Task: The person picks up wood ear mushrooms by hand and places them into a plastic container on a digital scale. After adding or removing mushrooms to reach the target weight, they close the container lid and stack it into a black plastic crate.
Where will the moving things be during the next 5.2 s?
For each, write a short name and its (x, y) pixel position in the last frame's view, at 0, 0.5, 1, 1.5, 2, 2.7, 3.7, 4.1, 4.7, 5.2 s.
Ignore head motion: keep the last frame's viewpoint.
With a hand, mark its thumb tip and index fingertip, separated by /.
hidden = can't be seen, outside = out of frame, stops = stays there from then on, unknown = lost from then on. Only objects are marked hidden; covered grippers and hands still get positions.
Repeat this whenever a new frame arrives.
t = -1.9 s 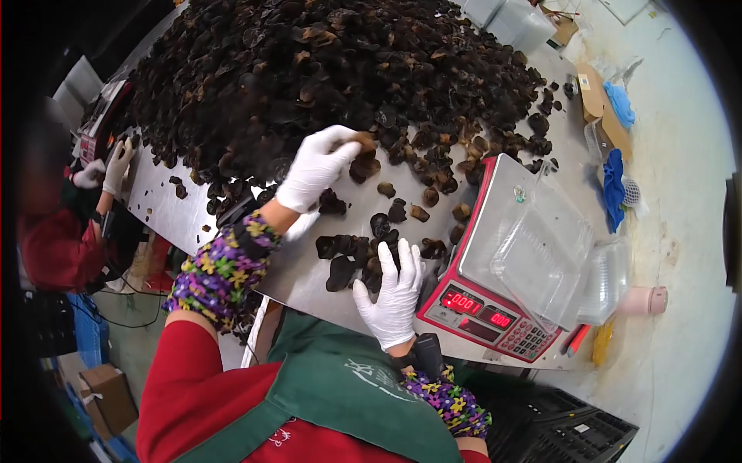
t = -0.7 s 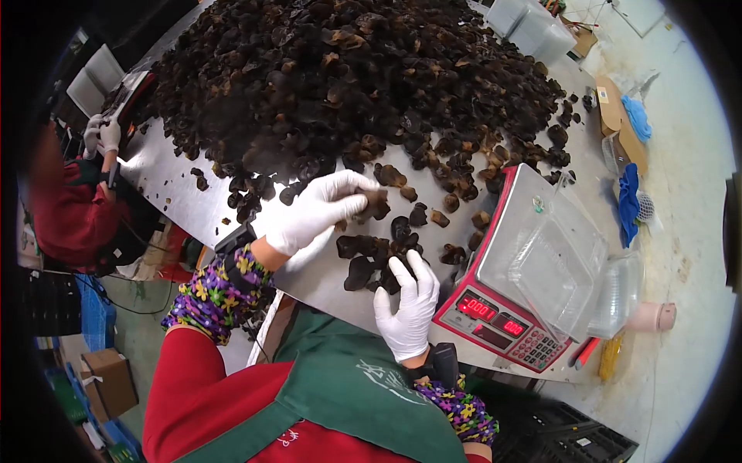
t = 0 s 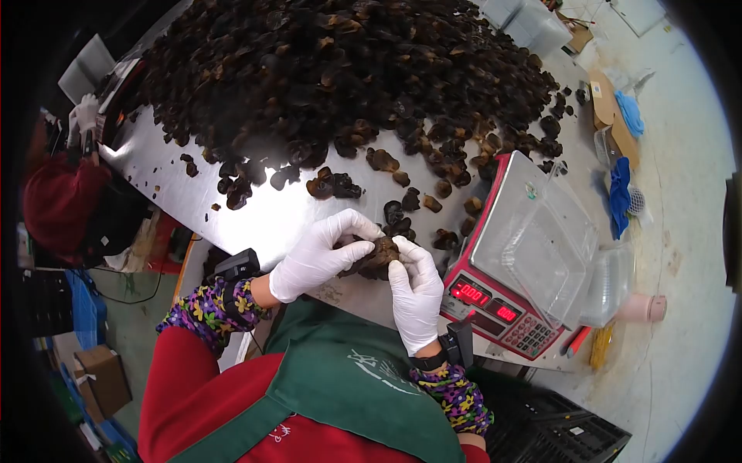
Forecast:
large brown wood ear mushroom: (377, 255) (366, 258) (361, 271) hidden hidden hidden hidden hidden hidden hidden
dark wood ear mushroom piece: hidden hidden hidden hidden hidden (371, 117) (208, 253) hidden hidden hidden
small clump of wood ear mushrooms: (333, 185) (333, 185) (333, 185) (333, 185) (333, 185) (333, 185) (333, 185) (337, 188) (331, 221) (331, 221)
left hand: (370, 251)/(373, 239) (379, 268)/(388, 256) (361, 274)/(372, 262) (212, 265)/(207, 246) (359, 144)/(358, 137) (364, 132)/(363, 125) (217, 251)/(215, 242) (330, 206)/(332, 168) (374, 145)/(389, 133) (361, 184)/(367, 168)
right hand: (387, 263)/(397, 237) (372, 272)/(380, 250) (363, 277)/(365, 262) (367, 287)/(362, 274) (378, 285)/(373, 275) (377, 285)/(372, 275) (375, 287)/(370, 277) (396, 264)/(419, 229) (376, 262)/(393, 234) (381, 263)/(398, 235)

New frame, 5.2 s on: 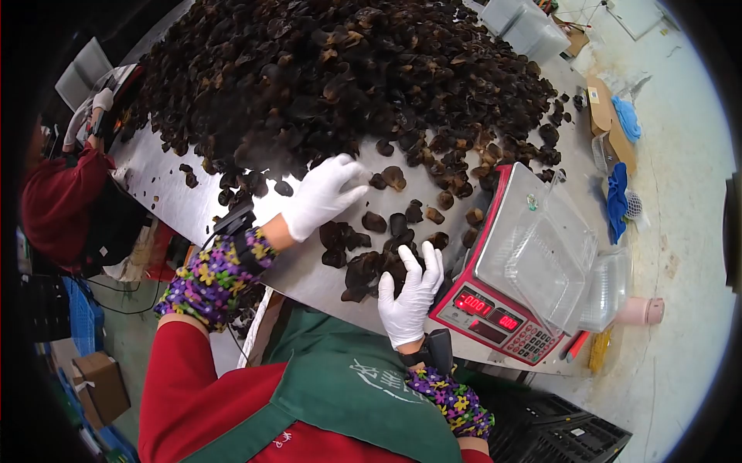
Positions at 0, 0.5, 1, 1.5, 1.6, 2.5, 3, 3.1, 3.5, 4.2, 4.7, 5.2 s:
handful of wood ear mushrooms: (373, 257) (373, 257) (373, 257) (373, 257) (373, 257) (381, 257) (384, 254) (377, 263) (382, 244) (506, 254) (545, 271) (545, 271)
tan wood ear mushroom: (392, 178) (346, 199) (279, 215) hidden hidden hidden hidden hidden hidden hidden hidden hidden
small dark wood ear mushrooms: hidden hidden hidden hidden hidden hidden hidden hidden hidden hidden (481, 246) (435, 226)
left hand: (364, 197)/(371, 180) (349, 204)/(353, 198) (275, 218)/(278, 206) (273, 222)/(262, 193) (312, 196)/(310, 169) (368, 301)/(374, 231) (375, 266)/(390, 229) (367, 271)/(381, 239) (391, 244)/(398, 212) (548, 232)/(550, 231) (554, 236)/(561, 221) (421, 219)/(425, 215)
right hand: (385, 276)/(402, 248) (392, 275)/(413, 247) (395, 276)/(415, 249) (393, 277)/(412, 248) (394, 278)/(413, 250) (384, 274)/(416, 244) (355, 281)/(411, 229) (349, 293)/(401, 237) (361, 265)/(408, 219) (490, 269)/(563, 228) (569, 303)/(602, 273) (572, 327)/(580, 317)

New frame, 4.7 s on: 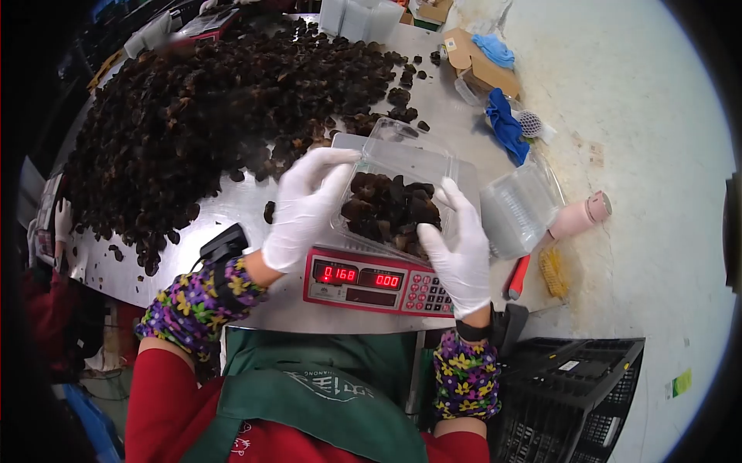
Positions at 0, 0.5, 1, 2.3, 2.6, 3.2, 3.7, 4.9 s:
small dark wood ear mushrooms: (270, 212) (283, 220) (260, 232) hidden hidden hidden hidden hidden
few dark wood ear mushrooms: hidden hidden hidden (302, 180) (279, 220) (229, 237) (261, 229) hidden
left hand: (345, 173)/(353, 157) (274, 219)/(277, 215) (254, 221)/(270, 210) (305, 189)/(304, 162) (277, 232)/(282, 209) (212, 222)/(235, 217) (263, 231)/(264, 219) (333, 188)/(340, 163)
right hand: (418, 230)/(447, 184) (453, 256)/(456, 241) (454, 264)/(450, 251) (462, 271)/(464, 257) (461, 270)/(464, 257) (468, 272)/(467, 258) (469, 276)/(468, 262) (499, 239)/(495, 227)

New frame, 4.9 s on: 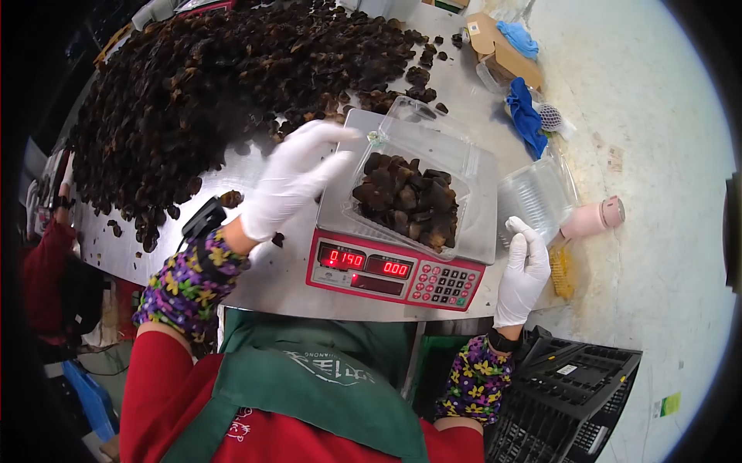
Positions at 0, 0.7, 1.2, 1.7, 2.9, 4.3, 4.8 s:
curled dark wood ear mushroom: hidden (254, 150) (266, 167) (294, 186) (318, 201) (307, 197) (310, 204)
left hand: (345, 169)/(354, 141) (258, 160)/(256, 151) (263, 173)/(265, 166) (286, 178)/(308, 178) (343, 203)/(351, 196) (326, 197)/(337, 188) (329, 207)/(339, 195)
right hand: (515, 236)/(513, 224) (511, 223)/(504, 211) (514, 226)/(508, 214) (505, 225)/(498, 214) (528, 182)/(492, 173) (433, 201)/(440, 201) (486, 181)/(484, 174)

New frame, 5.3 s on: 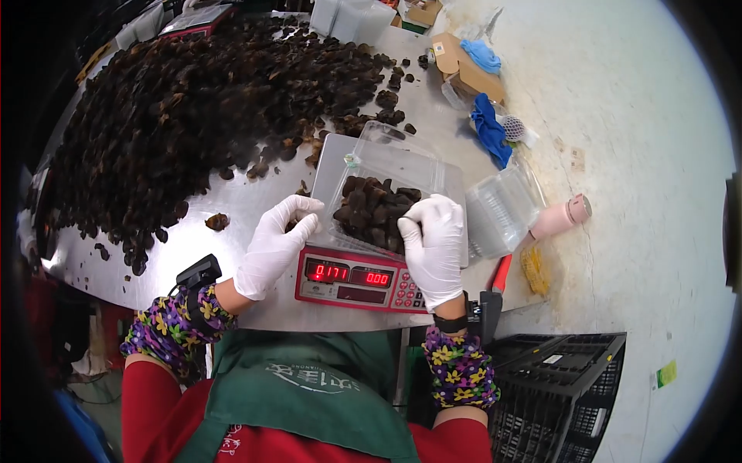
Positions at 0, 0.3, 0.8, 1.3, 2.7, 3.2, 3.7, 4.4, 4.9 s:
curled dark wood ear mushroom: (294, 221) (289, 223) (235, 301) hidden hidden hidden hidden hidden hidden
round dark wood ear mushroom: hidden hidden hidden hidden (194, 251) (189, 253) (184, 254) (192, 197) (350, 182)
left hand: (312, 217)/(322, 208) (308, 219)/(317, 209) (241, 308)/(245, 299) (163, 247)/(160, 233) (208, 270)/(205, 255) (223, 259)/(218, 245) (153, 311)/(139, 293) (198, 204)/(194, 196) (356, 187)/(345, 183)
right hand: (393, 224)/(404, 222) (405, 219)/(416, 220) (281, 305)/(289, 282) (283, 303)/(288, 289) (284, 313)/(281, 307) (281, 313)/(278, 307) (264, 317)/(261, 312) (287, 321)/(284, 315) (390, 301)/(391, 296)

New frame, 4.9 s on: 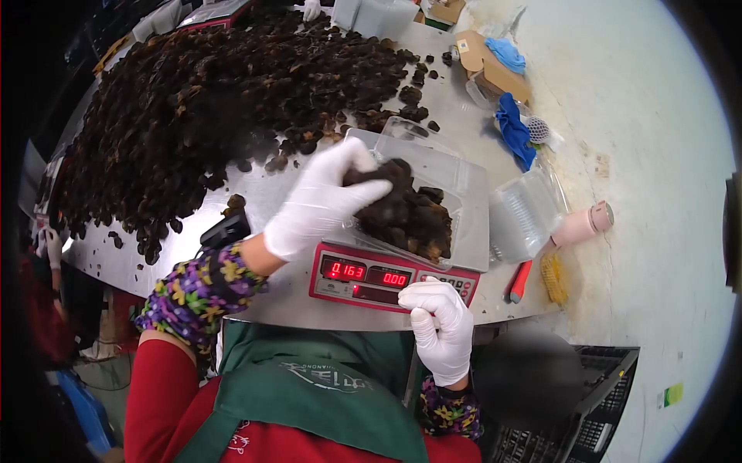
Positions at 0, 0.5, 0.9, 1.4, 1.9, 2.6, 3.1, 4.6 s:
clear plastic clamshell container: (405, 201) (405, 201) (405, 201) (406, 213) (404, 225) (577, 416) (598, 391) hidden
handful of wood ear mushrooms: (402, 215) (402, 215) (402, 215) (402, 215) (402, 215) (589, 447) (603, 398) hidden
round dark wood ear mushroom: (369, 179) (274, 182) (265, 194) (257, 208) stops
left hand: (375, 185)/(364, 180) (273, 192)/(268, 183) (297, 215)/(302, 192) (343, 206)/(348, 212) (343, 246)/(338, 236) (420, 406)/(442, 374) (355, 290)/(363, 286) (231, 257)/(230, 247)
right hand: (406, 307)/(406, 302) (480, 292)/(475, 290) (502, 197)/(493, 185) (477, 219)/(471, 208) (442, 274)/(445, 272) (604, 439)/(631, 418) (619, 403)/(617, 402) (561, 216)/(562, 217)

